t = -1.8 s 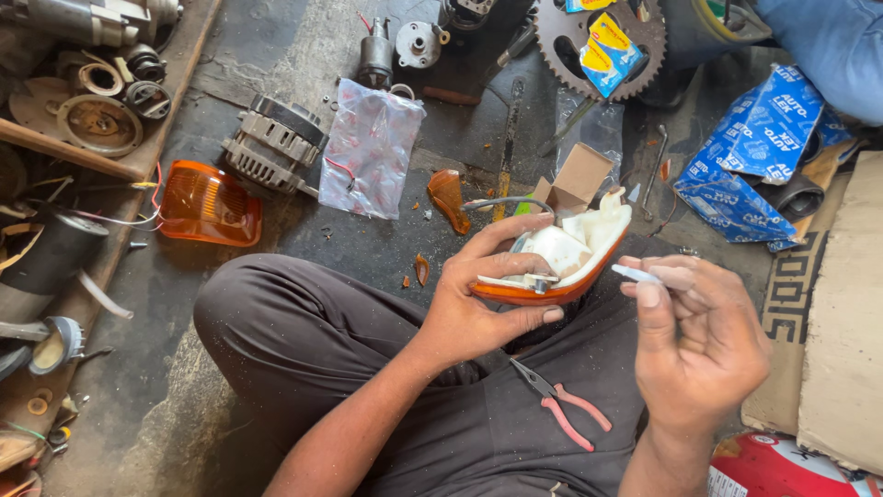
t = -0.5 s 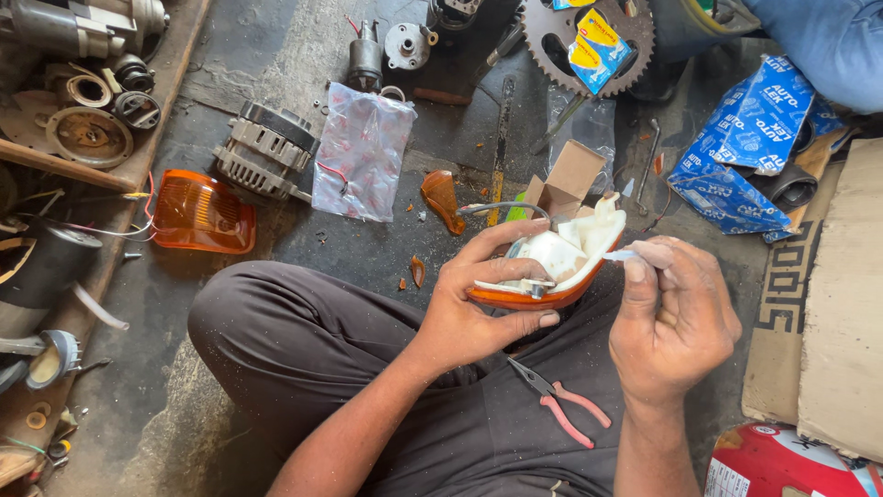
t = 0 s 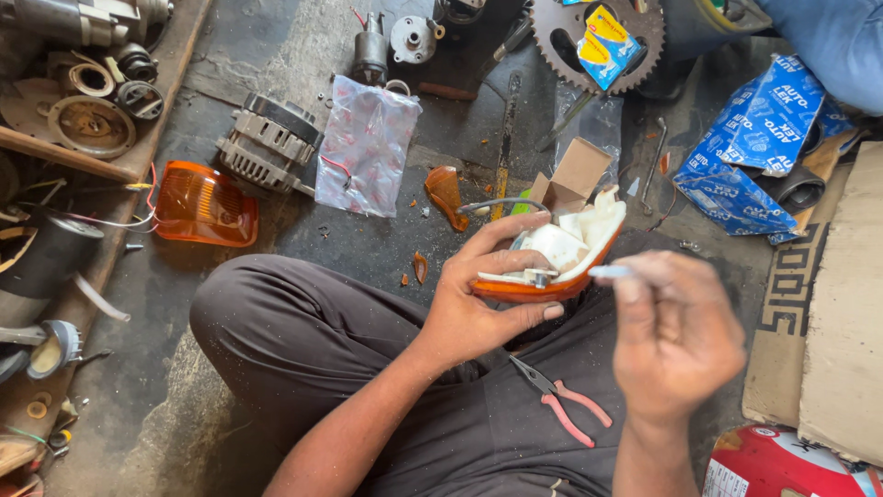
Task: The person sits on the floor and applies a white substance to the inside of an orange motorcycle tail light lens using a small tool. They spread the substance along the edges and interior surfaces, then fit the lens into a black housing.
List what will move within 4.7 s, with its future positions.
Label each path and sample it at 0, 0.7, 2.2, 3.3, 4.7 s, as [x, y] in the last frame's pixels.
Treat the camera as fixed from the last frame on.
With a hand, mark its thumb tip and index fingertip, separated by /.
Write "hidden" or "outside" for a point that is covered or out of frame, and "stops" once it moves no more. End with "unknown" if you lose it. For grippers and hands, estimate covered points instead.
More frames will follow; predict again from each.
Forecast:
orange tail light with white backing: [553, 257] [547, 250] [549, 244] [511, 198] [545, 220]
small white glue tube: [613, 272] [567, 275] [563, 263] hidden [426, 217]
left hand: [556, 315]/[549, 263] [551, 307]/[548, 254] [562, 294]/[551, 240] [521, 250]/[501, 203] [558, 270]/[543, 216]
right hand: [629, 275]/[641, 263] [576, 271]/[590, 265] [578, 268]/[594, 256] [562, 195]/[568, 190] [596, 214]/[606, 203]

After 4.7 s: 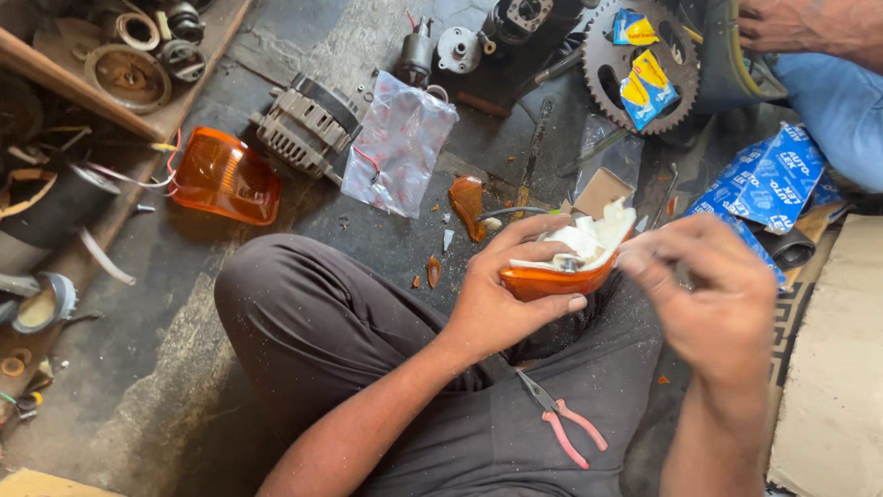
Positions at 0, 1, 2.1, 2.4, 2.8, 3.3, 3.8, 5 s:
orange tail light with white backing: [571, 257] [589, 266] [599, 261] [605, 263] [604, 263] [604, 261] [561, 218] [578, 238]
left hand: [577, 306]/[570, 252] [602, 312]/[597, 255] [609, 309]/[602, 254] [611, 315]/[606, 259] [610, 315]/[605, 257] [610, 314]/[606, 256] [572, 263]/[553, 198] [580, 284]/[575, 234]
right hand: [625, 259]/[636, 250] [616, 279]/[626, 255] [615, 275]/[632, 268] [643, 275]/[656, 256] [641, 275]/[657, 257] [656, 267]/[656, 244] [622, 232]/[626, 221] [621, 245]/[628, 226]

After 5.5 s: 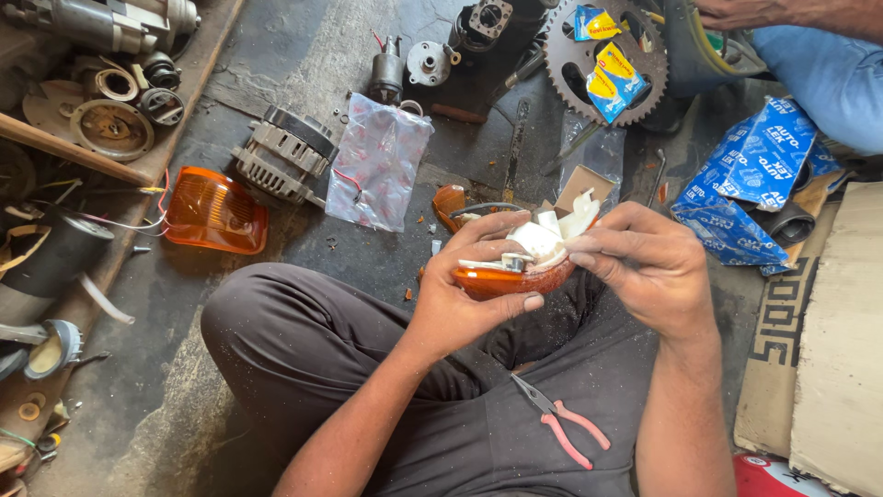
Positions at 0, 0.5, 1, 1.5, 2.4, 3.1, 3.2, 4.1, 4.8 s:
orange tail light with white backing: [528, 258] [531, 259] [531, 259] [528, 252] [520, 246] [511, 236] [510, 236] [502, 236] [531, 256]
left hand: [538, 306]/[526, 254] [537, 309]/[528, 258] [535, 311]/[527, 259] [528, 303]/[519, 253] [527, 298]/[516, 246] [521, 283]/[509, 231] [523, 285]/[510, 233] [516, 270]/[503, 227] [540, 286]/[533, 247]
right hand: [578, 261]/[576, 242] [594, 252]/[593, 231] [599, 242]/[599, 223] [585, 228]/[591, 219] [594, 246]/[575, 218] [536, 285]/[529, 245] [546, 285]/[536, 244] [560, 237]/[559, 224] [551, 205]/[584, 178]

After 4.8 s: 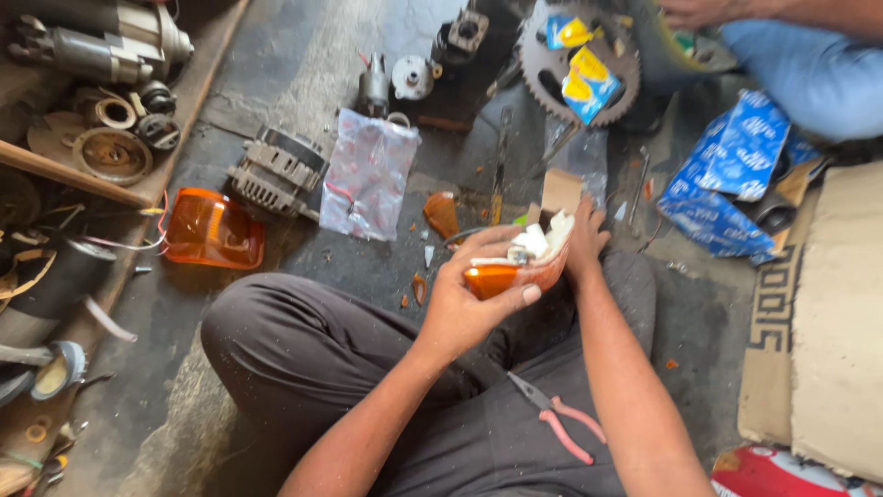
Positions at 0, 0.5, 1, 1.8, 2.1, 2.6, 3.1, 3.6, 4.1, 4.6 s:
orange tail light with white backing: [523, 261] [534, 261] [541, 280] [547, 286] [549, 293] [543, 286] [545, 276] [531, 264] [496, 238] [491, 234]
left hand: [534, 290]/[525, 252] [543, 293]/[535, 251] [559, 300]/[551, 245] [559, 313]/[558, 268] [562, 313]/[559, 259] [558, 305]/[552, 252] [552, 301]/[549, 259] [543, 293]/[536, 254] [511, 269]/[498, 225] [501, 270]/[492, 223]
right hand: [543, 211]/[574, 183] [594, 229]/[604, 218] [556, 275]/[568, 250] [556, 292]/[568, 270] [570, 291]/[577, 267] [548, 319]/[556, 274] [530, 336]/[549, 276] [525, 326]/[549, 264] [500, 310]/[515, 256] [524, 253]/[534, 220]

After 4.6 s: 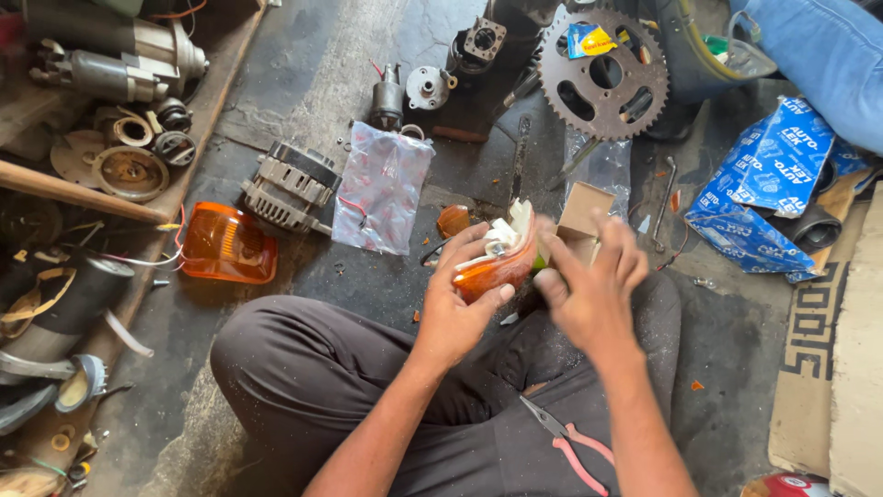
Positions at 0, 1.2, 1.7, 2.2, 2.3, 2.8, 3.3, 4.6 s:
orange tail light with white backing: [498, 255] [529, 337] [544, 335] [541, 333] [583, 358] [581, 361] [522, 284] [517, 297]
left hand: [509, 293]/[500, 244] [492, 341]/[505, 304] [514, 376]/[515, 344] [516, 390]/[512, 360] [511, 394]/[516, 391] [516, 388]/[512, 391] [521, 324]/[509, 280] [482, 287]/[512, 249]
right hand: [535, 275]/[546, 238] [597, 301]/[616, 279] [592, 301]/[606, 286] [575, 312]/[601, 274] [575, 316]/[595, 282] [586, 317]/[598, 289] [565, 370]/[596, 318] [514, 358]/[576, 291]

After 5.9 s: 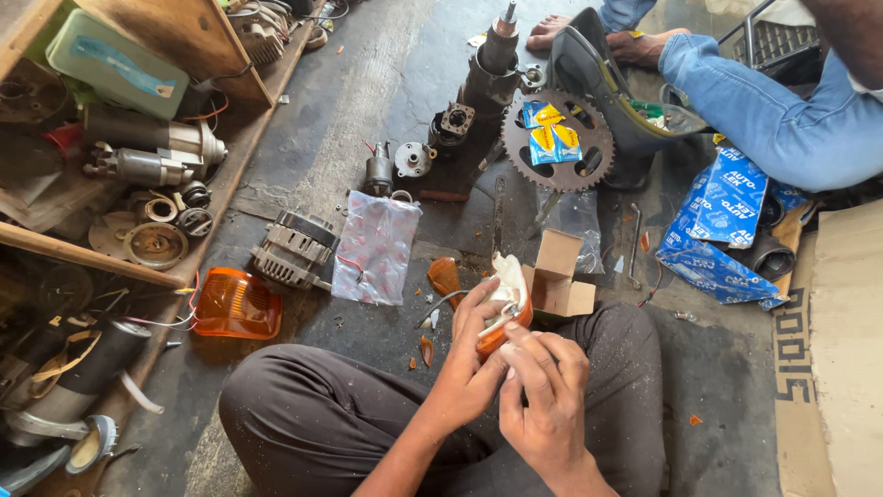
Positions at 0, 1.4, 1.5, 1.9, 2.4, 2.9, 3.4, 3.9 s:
orange tail light with white backing: [505, 304] [503, 316] [509, 312] [508, 317] [514, 315] [515, 328] stops
small white glue tube: hidden [671, 205] [670, 202] [732, 232] [572, 318] [575, 314] [573, 318] [556, 336]
left hand: [510, 346]/[508, 304] [505, 338]/[500, 305] [505, 346]/[501, 308] [506, 355]/[505, 322] [509, 363]/[505, 324] [518, 371]/[515, 329] stops
right hand: [512, 365]/[510, 341] [645, 212]/[670, 207] [653, 211]/[673, 204] [726, 248]/[720, 249] [577, 328]/[573, 315] [583, 322]/[582, 310] [580, 326]/[579, 311] [561, 343]/[562, 326]

